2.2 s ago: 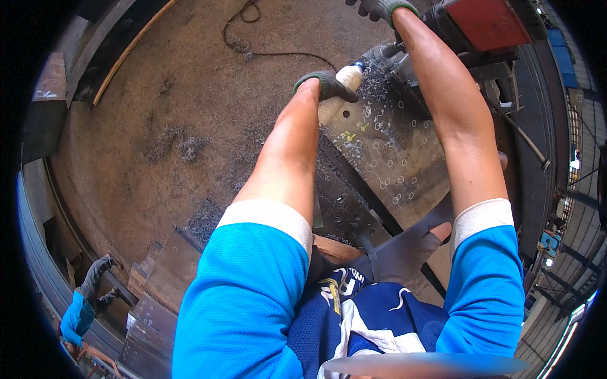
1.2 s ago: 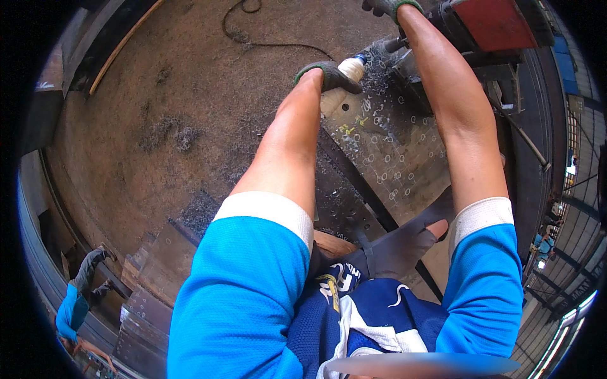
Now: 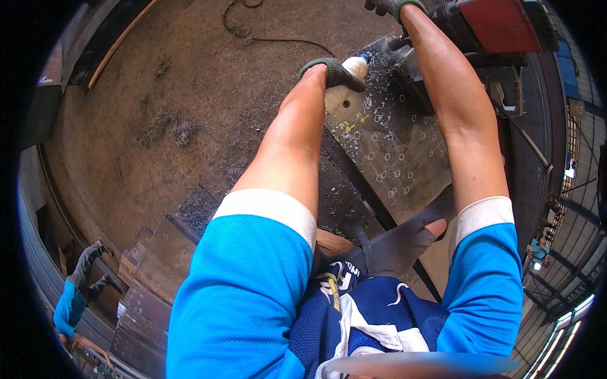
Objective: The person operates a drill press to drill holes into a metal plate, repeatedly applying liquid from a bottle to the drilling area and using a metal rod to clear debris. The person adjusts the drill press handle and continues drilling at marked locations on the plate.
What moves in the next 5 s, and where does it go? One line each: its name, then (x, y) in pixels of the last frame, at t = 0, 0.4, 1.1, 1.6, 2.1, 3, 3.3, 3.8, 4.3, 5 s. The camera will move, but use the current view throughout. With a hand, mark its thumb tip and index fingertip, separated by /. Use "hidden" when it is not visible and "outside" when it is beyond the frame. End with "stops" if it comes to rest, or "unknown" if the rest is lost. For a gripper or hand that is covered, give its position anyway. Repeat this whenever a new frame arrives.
plastic coolant bottle with blue cap: (348, 76) (347, 80) (315, 88) (387, 84) (396, 86) (472, 134) (483, 143) (481, 152) (469, 142) (465, 146)
metal drill press feed handle: (525, 135) (524, 137) (531, 135) (534, 133) (538, 140) (562, 112) (542, 90) (526, 85) (522, 83) (517, 77)
left hand: (365, 89)/(349, 82) (358, 93)/(344, 82) (343, 103)/(337, 87) (409, 98)/(393, 86) (415, 98)/(398, 84) (551, 107)/(573, 99) (542, 72)/(541, 59) (521, 61)/(517, 52) (516, 60)/(511, 50) (506, 53)/(500, 43)
right hand: (363, 1)/outside (370, 5)/outside (345, 1)/outside outside (473, 13)/outside (480, 133)/(468, 129) (491, 139)/(480, 137) (488, 148)/(483, 147) (477, 137)/(466, 137) (474, 139)/(461, 144)

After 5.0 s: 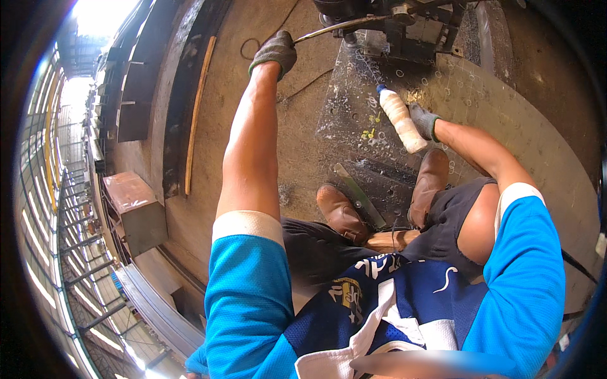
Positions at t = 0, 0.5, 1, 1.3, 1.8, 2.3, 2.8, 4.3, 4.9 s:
plastic coolant bottle with blue cap: (401, 119) (380, 129) (387, 129) (391, 128) (385, 123) (391, 125) (392, 121) (389, 120) (396, 119)
metal drill press feed handle: (341, 26) (324, 42) (326, 40) (330, 38) (333, 37) (335, 35) (336, 34) (341, 35) (343, 34)
left hand: (290, 49)/(286, 46) (276, 60)/(273, 61) (276, 64)/(275, 57) (279, 60)/(277, 55) (282, 60)/(280, 55) (286, 58)/(283, 54) (287, 58)/(284, 54) (293, 58)/(290, 56) (296, 58)/(293, 54)
right hand: (403, 106)/(399, 119) (384, 112)/(371, 123) (387, 118)/(387, 132) (390, 117)/(392, 126) (390, 110)/(379, 117) (392, 110)/(388, 122) (394, 108)/(391, 118) (388, 106)/(379, 114) (397, 112)/(397, 120)

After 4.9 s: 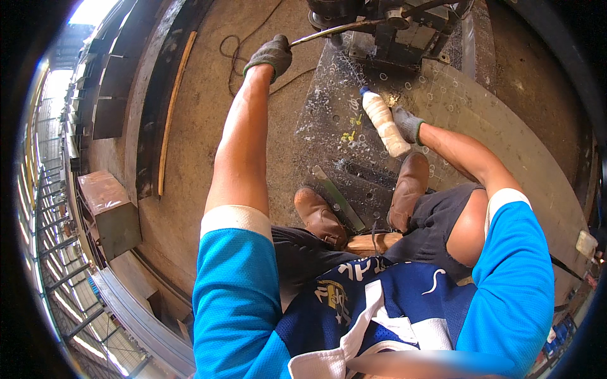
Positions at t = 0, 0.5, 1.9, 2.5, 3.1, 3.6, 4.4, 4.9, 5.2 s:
left hand: (286, 51)/(282, 47) (287, 51)/(283, 49) (291, 52)/(287, 48) (292, 53)/(288, 49) (293, 53)/(289, 49) (295, 52)/(290, 49) (299, 52)/(295, 50) stops
right hand: (386, 115)/(385, 122) (381, 108)/(375, 120) (385, 118)/(388, 122) (380, 102)/(370, 109) (384, 109)/(387, 117) (377, 115)/(376, 111) (383, 124)/(385, 114) (382, 105)/(380, 115) (385, 112)/(387, 114)

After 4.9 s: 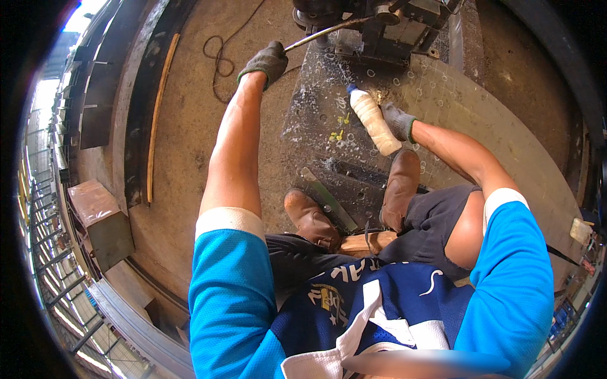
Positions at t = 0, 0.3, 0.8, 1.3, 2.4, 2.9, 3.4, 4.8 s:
left hand: (281, 57)/(277, 53) (283, 57)/(279, 53) (285, 58)/(280, 54) (285, 58)/(280, 54) (286, 60)/(281, 56) (288, 60)/(283, 56) (289, 60)/(284, 56) (295, 61)/(288, 57)
right hand: (373, 109)/(371, 120) (375, 116)/(377, 118) (376, 104)/(367, 111) (374, 125)/(374, 117) (369, 125)/(371, 121) (368, 120)/(366, 112) (373, 107)/(370, 117) (370, 118)/(371, 116)

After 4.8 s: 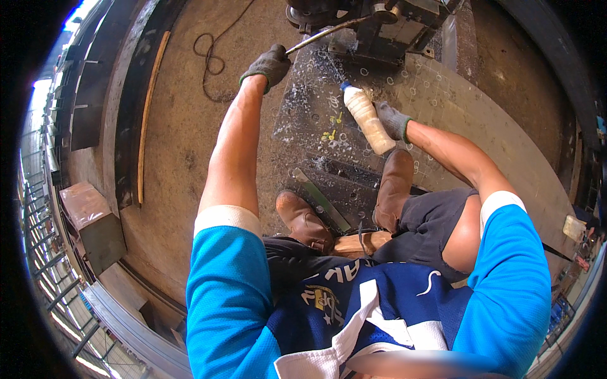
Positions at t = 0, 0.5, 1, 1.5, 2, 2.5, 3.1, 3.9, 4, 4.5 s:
right hand: (367, 121)/(367, 119) (369, 108)/(364, 116) (367, 122)/(370, 117) (364, 122)/(365, 118) (368, 113)/(369, 114) (364, 121)/(365, 120) (363, 121)/(364, 111) (360, 110)/(358, 112) (361, 109)/(357, 112) (367, 111)/(368, 115)

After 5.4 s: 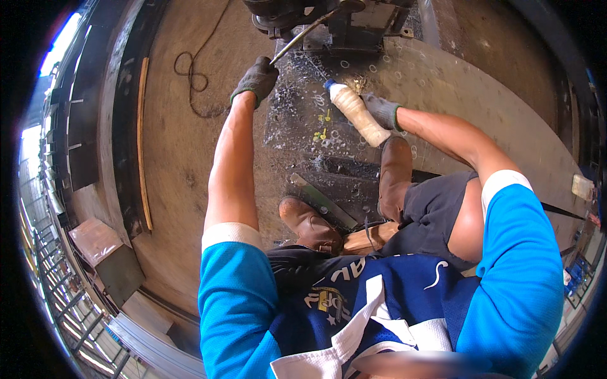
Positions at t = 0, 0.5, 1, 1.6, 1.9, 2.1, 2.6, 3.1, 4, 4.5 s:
right hand: (357, 105)/(359, 109) (354, 104)/(353, 103) (354, 108)/(355, 110) (351, 104)/(349, 105) (348, 114)/(345, 107) (350, 113)/(350, 110) (352, 105)/(354, 113) (347, 110)/(345, 107) (345, 110)/(344, 110) (345, 112)/(345, 115)

